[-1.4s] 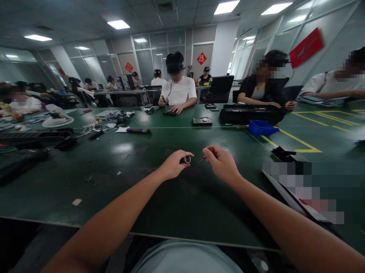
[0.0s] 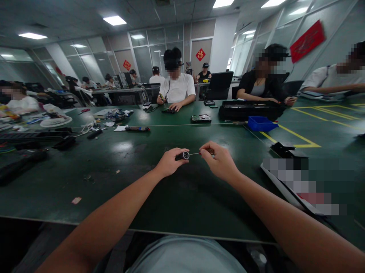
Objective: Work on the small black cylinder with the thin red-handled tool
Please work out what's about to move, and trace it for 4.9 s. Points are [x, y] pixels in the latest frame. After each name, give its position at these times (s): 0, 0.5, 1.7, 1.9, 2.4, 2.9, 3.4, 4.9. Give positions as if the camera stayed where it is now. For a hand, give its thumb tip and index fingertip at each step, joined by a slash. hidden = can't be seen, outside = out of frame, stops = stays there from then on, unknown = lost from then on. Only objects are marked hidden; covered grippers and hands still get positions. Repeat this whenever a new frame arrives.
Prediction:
small black cylinder: [182, 156] [182, 156] [184, 156] [184, 156] [184, 157] [183, 158] [181, 152] [147, 140]
left hand: [187, 161]/[190, 151] [188, 161]/[190, 152] [189, 161]/[192, 151] [189, 161]/[192, 152] [188, 163]/[191, 153] [187, 163]/[189, 154] [184, 154]/[185, 147] [148, 132]/[153, 136]
right hand: [201, 150]/[200, 152] [203, 148]/[200, 149] [206, 142]/[204, 147] stops

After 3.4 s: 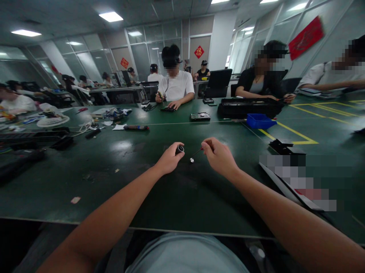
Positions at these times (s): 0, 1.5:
small black cylinder: [180, 150] [146, 138]
left hand: [183, 153]/[184, 145] [146, 131]/[151, 134]

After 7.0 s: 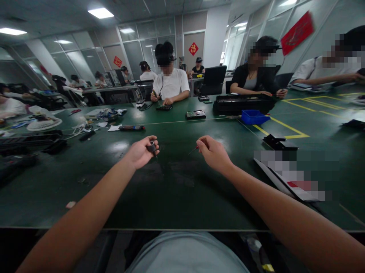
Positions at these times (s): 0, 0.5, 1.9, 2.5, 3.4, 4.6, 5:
thin red-handled screwdriver: [197, 147] [206, 144] [198, 147] [198, 147] [200, 144] [197, 147] [197, 147]
small black cylinder: [152, 147] [187, 156] [181, 154] [180, 153] stops
left hand: [152, 146]/[155, 139] [189, 163]/[192, 151] [186, 159]/[188, 148] [185, 158]/[186, 148] stops
right hand: [198, 141]/[197, 145] [207, 132]/[208, 142] [195, 142]/[201, 148] [200, 142]/[195, 141] [205, 134]/[203, 140] [198, 142]/[196, 145] [199, 142]/[194, 140]

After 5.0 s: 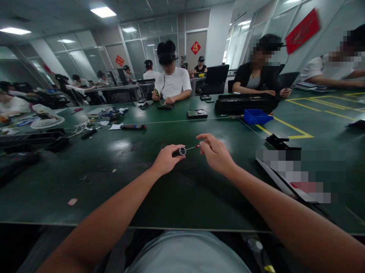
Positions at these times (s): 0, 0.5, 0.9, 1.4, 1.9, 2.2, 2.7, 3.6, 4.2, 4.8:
right hand: [201, 141]/[196, 139] [202, 140]/[197, 142] [203, 136]/[200, 140] [206, 134]/[204, 139] [199, 138]/[202, 144] [199, 142]/[199, 144] [200, 143]/[196, 140] [200, 139]/[199, 142] [207, 133]/[205, 139] [200, 140]/[199, 143]

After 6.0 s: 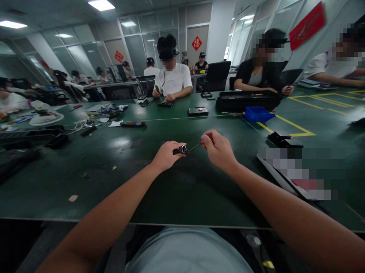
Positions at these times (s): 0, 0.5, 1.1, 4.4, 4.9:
small black cylinder: [181, 150] [175, 142] [180, 155] hidden hidden
left hand: [184, 155]/[187, 145] [179, 144]/[179, 136] [185, 157]/[186, 153] unknown
right hand: [203, 136]/[202, 140] [202, 136]/[201, 139] [200, 139]/[198, 141] [198, 142]/[196, 144] [198, 142]/[196, 144]

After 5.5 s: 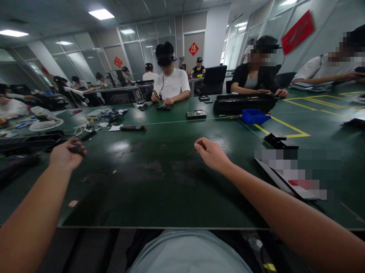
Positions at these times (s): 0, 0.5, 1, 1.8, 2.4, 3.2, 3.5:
small black cylinder: [76, 149] [167, 147] [182, 154] [179, 153] stops
left hand: [79, 146]/[78, 142] [169, 157]/[175, 143] [184, 159]/[189, 150] [183, 157]/[185, 146] stops
right hand: [196, 145]/[194, 147] [197, 144]/[196, 145] [198, 139]/[201, 146] [200, 139]/[197, 139] [194, 142]/[201, 148] [196, 143]/[194, 147] [197, 144]/[194, 143]

